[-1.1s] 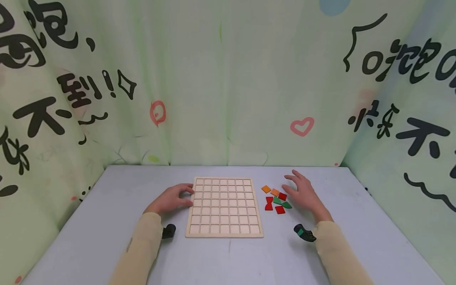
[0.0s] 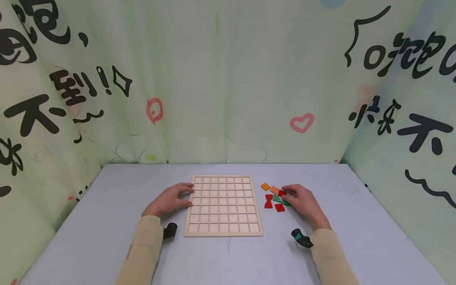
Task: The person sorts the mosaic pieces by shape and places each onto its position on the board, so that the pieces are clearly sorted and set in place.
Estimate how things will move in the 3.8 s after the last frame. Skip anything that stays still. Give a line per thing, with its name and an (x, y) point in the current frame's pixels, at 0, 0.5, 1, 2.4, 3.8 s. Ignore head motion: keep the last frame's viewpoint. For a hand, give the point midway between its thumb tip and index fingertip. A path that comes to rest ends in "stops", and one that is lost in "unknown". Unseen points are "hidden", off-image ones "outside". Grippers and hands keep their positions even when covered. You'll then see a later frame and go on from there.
red square tile: (281, 193) (282, 192) (284, 191) (248, 188) (215, 190)
right hand: (287, 191) (287, 191) (288, 190) (252, 187) (219, 189)

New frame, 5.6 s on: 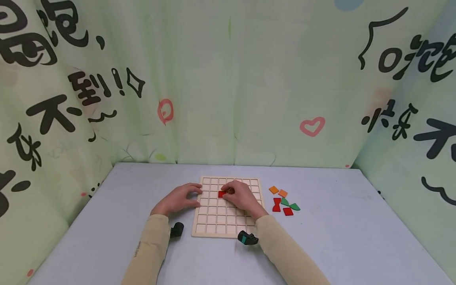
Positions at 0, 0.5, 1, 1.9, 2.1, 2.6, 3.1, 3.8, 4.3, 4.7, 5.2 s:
right hand: (229, 192) (228, 192) (231, 188) (266, 180) (274, 181) (288, 187) stops

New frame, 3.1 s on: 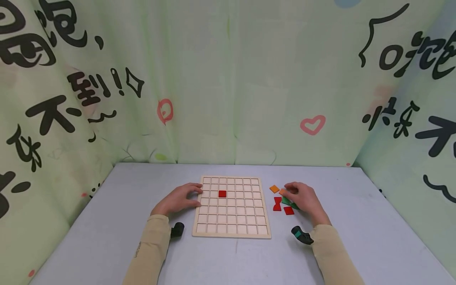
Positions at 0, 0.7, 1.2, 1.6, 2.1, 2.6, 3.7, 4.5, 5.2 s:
orange square tile: (283, 192) (284, 190) (284, 189) (284, 189) (284, 190) (285, 188) (270, 181) (252, 183) (238, 188)
right hand: (289, 189) (290, 188) (290, 188) (290, 189) (289, 189) (290, 187) (276, 179) (259, 182) (243, 187)

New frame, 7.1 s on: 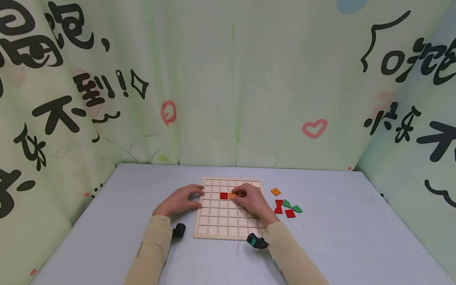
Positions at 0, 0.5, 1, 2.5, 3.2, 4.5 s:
right hand: (238, 194) (238, 194) (238, 195) (251, 189) (279, 183) (280, 191)

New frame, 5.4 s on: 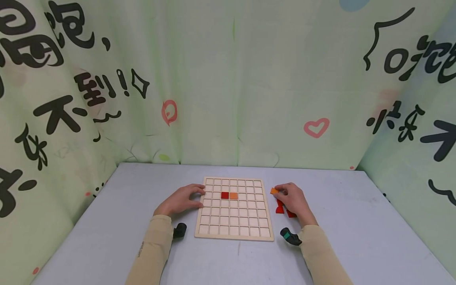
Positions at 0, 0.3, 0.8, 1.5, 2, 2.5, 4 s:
yellow-orange square tile: (274, 191) (274, 190) (275, 187) (265, 186) (255, 188) (247, 191) (242, 196)
right hand: (281, 190) (281, 190) (280, 186) (271, 185) (262, 186) (254, 190) (249, 195)

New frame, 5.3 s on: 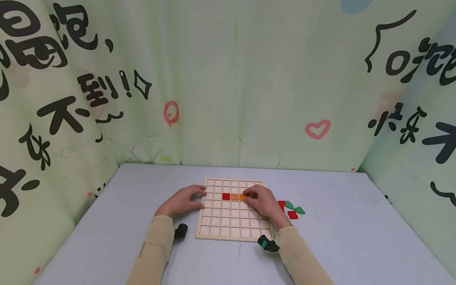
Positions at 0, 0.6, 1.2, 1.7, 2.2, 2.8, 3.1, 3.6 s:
right hand: (249, 196) (249, 196) (251, 195) (261, 193) (275, 194) (288, 197) (293, 200) (297, 207)

